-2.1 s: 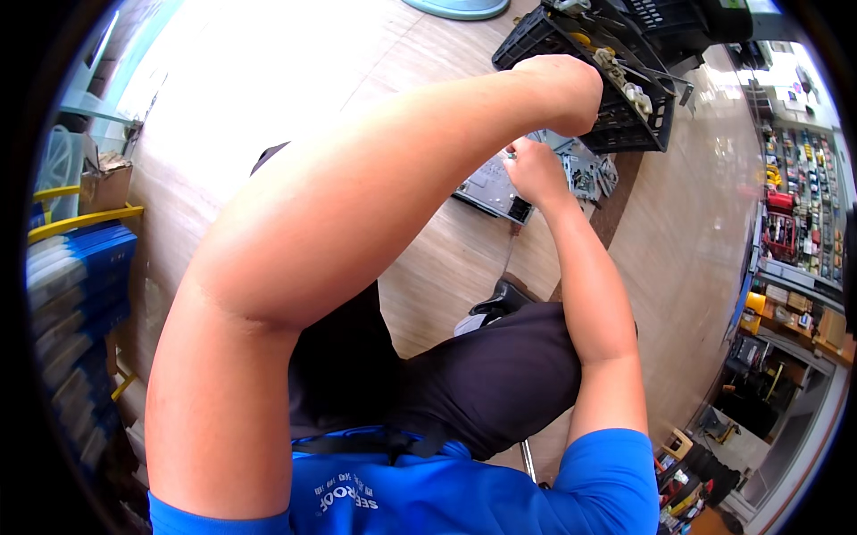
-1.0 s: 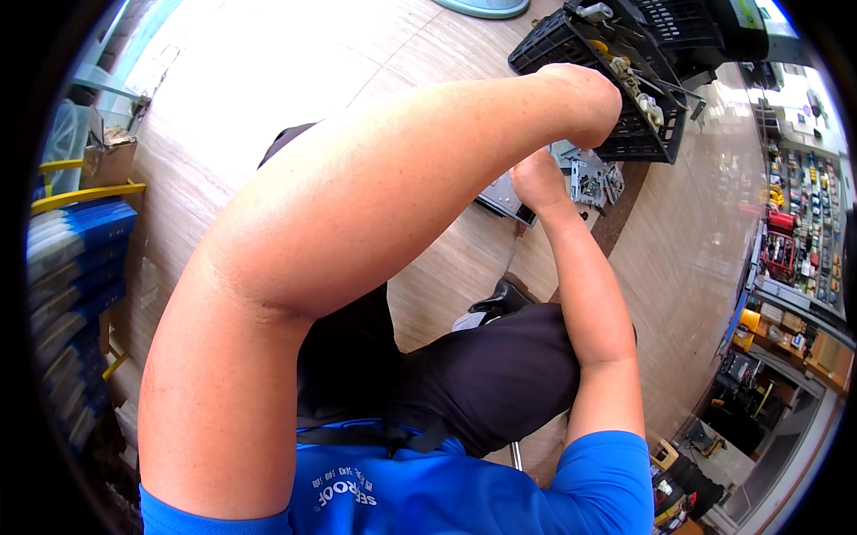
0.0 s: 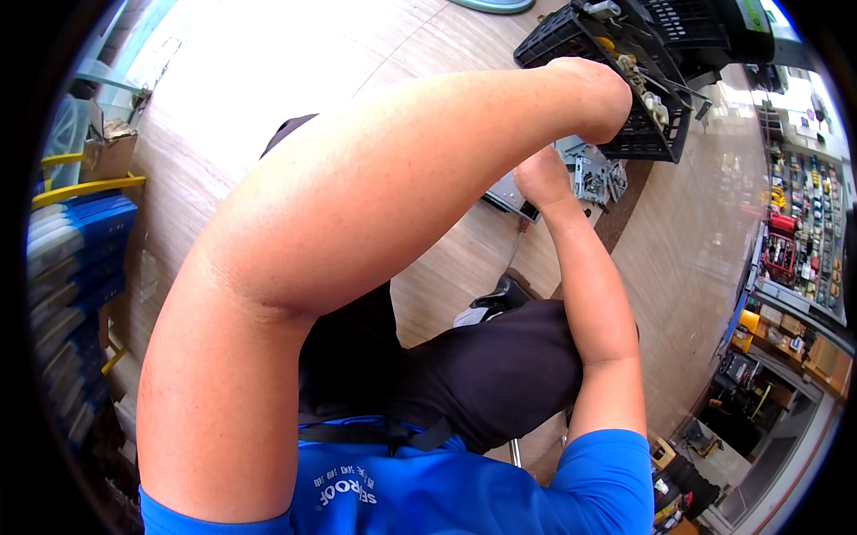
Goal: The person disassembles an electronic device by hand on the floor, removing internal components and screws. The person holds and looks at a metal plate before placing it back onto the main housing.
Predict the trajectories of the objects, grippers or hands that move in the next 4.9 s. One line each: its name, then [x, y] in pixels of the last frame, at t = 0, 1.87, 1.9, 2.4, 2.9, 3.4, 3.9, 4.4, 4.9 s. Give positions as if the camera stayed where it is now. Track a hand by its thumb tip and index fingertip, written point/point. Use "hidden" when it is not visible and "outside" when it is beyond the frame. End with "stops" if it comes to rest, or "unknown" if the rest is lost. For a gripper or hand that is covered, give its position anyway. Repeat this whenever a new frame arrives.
left hand: [605, 129]/[590, 118] [588, 119]/[596, 114] stops
right hand: [519, 151]/[517, 153] [508, 137]/[505, 113] [517, 134]/[507, 115] [489, 146]/[507, 113] [489, 145]/[506, 115] [508, 132]/[508, 122] [513, 134]/[512, 120] [509, 134]/[506, 120] [510, 132]/[505, 114]

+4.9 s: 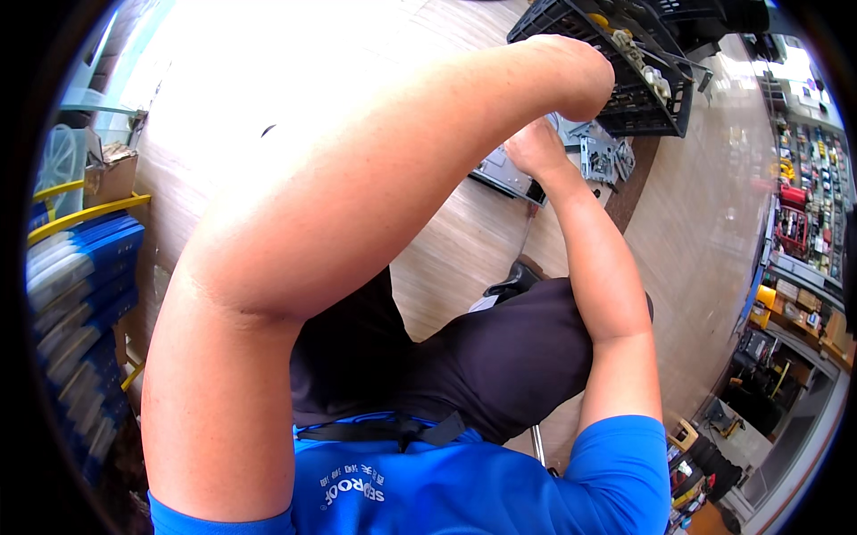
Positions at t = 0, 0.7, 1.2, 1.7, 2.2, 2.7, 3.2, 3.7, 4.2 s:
right hand: [506, 117]/[500, 99] [500, 120]/[501, 100] [496, 119]/[497, 98] [496, 119]/[498, 99] [560, 113]/[562, 105] [719, 210]/[714, 201] [735, 236]/[727, 223] [734, 229]/[724, 220] [714, 202]/[707, 196]

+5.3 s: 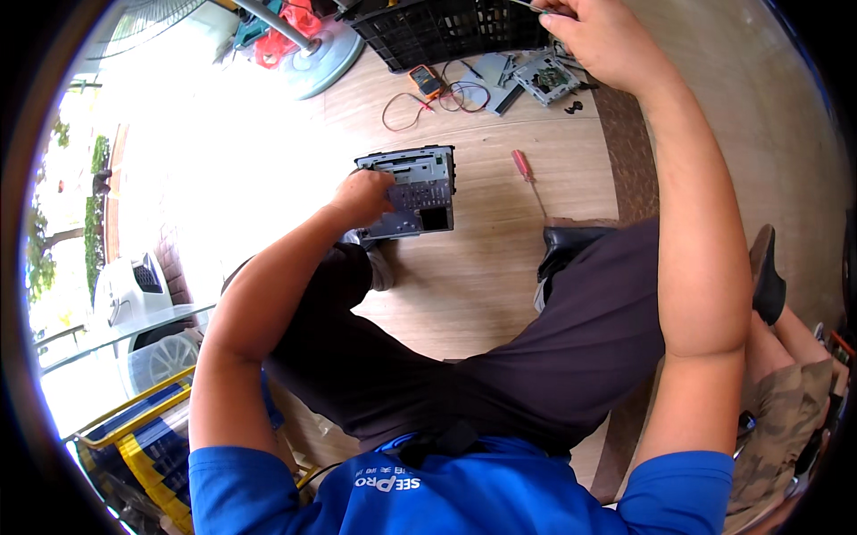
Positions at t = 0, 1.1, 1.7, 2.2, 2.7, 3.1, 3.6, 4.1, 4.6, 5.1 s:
car stereo main housing: [406, 191] [433, 171] stops
green-handled screwdriver: [542, 9] [502, 25] [505, 88] [510, 140] [483, 140] [490, 136] [498, 131] [506, 127] [507, 119] [491, 109]
left hand: [390, 210]/[386, 195] [432, 208]/[431, 205] [360, 160]/[349, 125] [352, 163]/[349, 131] [380, 174]/[380, 140] [384, 170]/[382, 140] [389, 173]/[387, 143] [392, 177]/[391, 146] unknown
right hand: [549, 16]/[544, 8] [529, 32]/[522, 24] [510, 102]/[513, 99] [513, 151]/[515, 151] [490, 135]/[494, 140] [518, 140]/[517, 143] [524, 136]/[525, 138] [506, 120]/[504, 123] [511, 112]/[511, 115] [495, 100]/[493, 104]

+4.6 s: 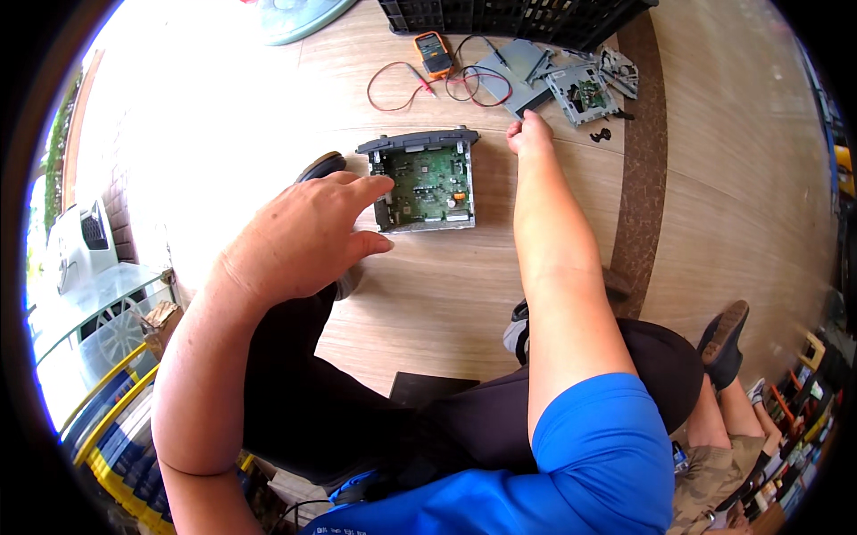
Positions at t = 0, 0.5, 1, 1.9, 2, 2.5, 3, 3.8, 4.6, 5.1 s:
green-handled screwdriver: [518, 119] [505, 105] [503, 111] [536, 130] [539, 132] [557, 143] [584, 132] [593, 123] [591, 134] [594, 132]
metal plate with cutouts: [583, 95] [579, 92] [578, 93] [571, 94] [569, 90] [558, 104] [554, 117] [553, 121] [555, 125] [545, 119]
small green circuit board: [587, 96] [588, 92] [584, 95] [582, 95] [581, 91] [570, 105] [563, 122] [562, 127] [563, 127] [555, 118]
right hand: [526, 113]/[525, 116] [513, 97]/[509, 100] [506, 103]/[506, 108] [580, 110]/[570, 117] [577, 103]/[567, 111] [573, 121]/[561, 123] [576, 127]/[575, 134] [583, 119]/[581, 125] [572, 135]/[580, 143] [569, 113]/[568, 119]

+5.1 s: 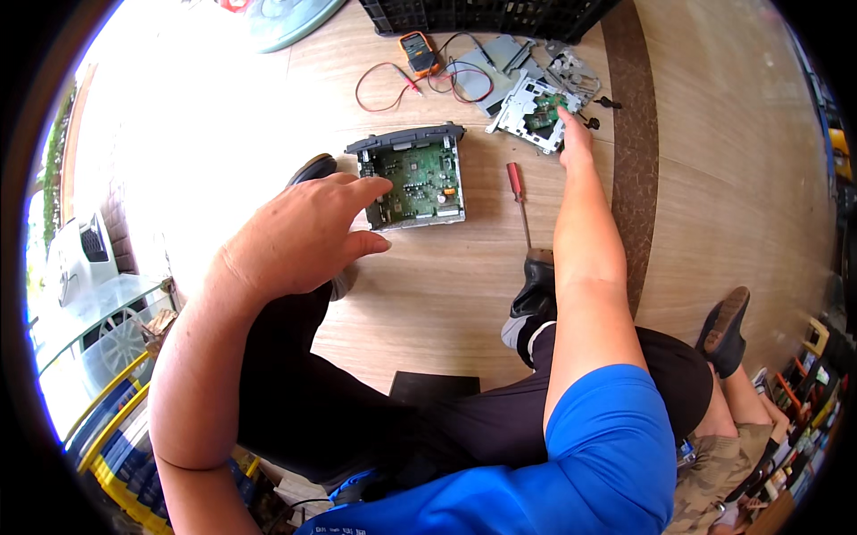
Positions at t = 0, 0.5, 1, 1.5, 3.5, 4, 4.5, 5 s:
green-handled screwdriver: [585, 123] [587, 120] [589, 117] hidden [685, 49] [648, 35] [624, 29] [605, 38]
metal plate with cutouts: [534, 112] [537, 110] [546, 116] [542, 110] [462, 96] stops
small green circuit board: [545, 111] [547, 110] [554, 119] [559, 112] [612, 56] [626, 74] [593, 60] [578, 66]
left hand: [377, 240]/[382, 183] [377, 240]/[382, 183] [381, 240]/[384, 181] [377, 239]/[381, 182] [384, 182]/[372, 144] [385, 195]/[376, 147] [376, 221]/[371, 172] [373, 204]/[372, 156]
right hand: [559, 106]/[558, 112] [563, 106]/[558, 110] [575, 110]/[574, 117] [546, 125]/[551, 124] [656, 22]/[657, 30] [653, 30]/[656, 37] [615, 44]/[613, 29] [507, 72]/[515, 66]

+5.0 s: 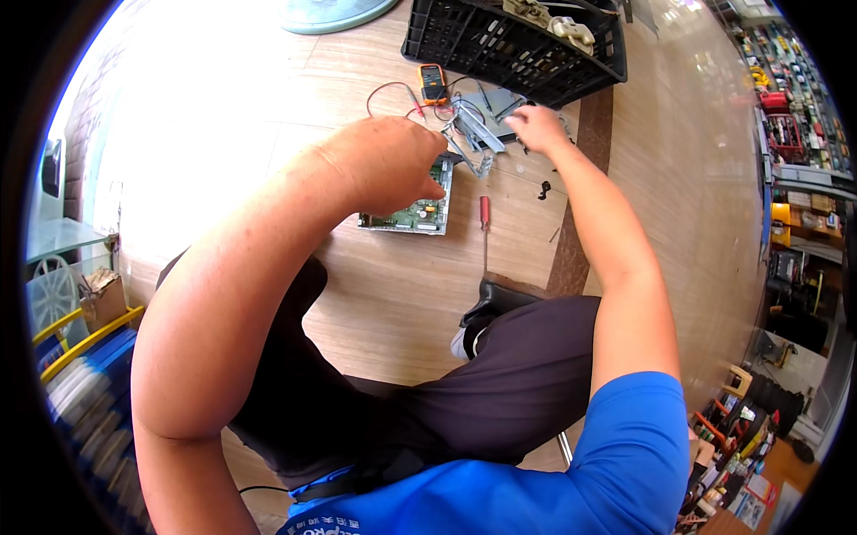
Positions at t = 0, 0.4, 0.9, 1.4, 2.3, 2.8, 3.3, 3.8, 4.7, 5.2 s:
green-handled screwdriver: [587, 111] [573, 115] [553, 121] [534, 102] [477, 144] [497, 117] [528, 78] [621, 172] [551, 117] [544, 144]
metal plate with cutouts: [478, 128] [478, 128] [519, 129] [454, 127] [465, 66] [451, 79] [448, 82] [358, 231] [537, 98] [519, 103]
thin metal bracket frame: [471, 156] [471, 156] [471, 156] [476, 145] [480, 132] [547, 118] hidden hidden hidden hidden
left hand: [429, 188]/[430, 152] [432, 192]/[430, 156] [422, 182]/[409, 149] [401, 125]/[388, 86] [406, 59]/[397, 60] [397, 61]/[389, 62] [388, 62]/[379, 68] [443, 11]/[447, 35] [421, 60]/[413, 59] [420, 51]/[428, 36]
right hand: [508, 120]/[513, 116] [525, 137]/[529, 139] [553, 127]/[557, 132] [516, 115]/[511, 119] [482, 168]/[485, 163] [569, 141]/[567, 138] [513, 62]/[494, 78] [605, 126]/[593, 133] [556, 118]/[542, 116] [521, 143]/[502, 146]

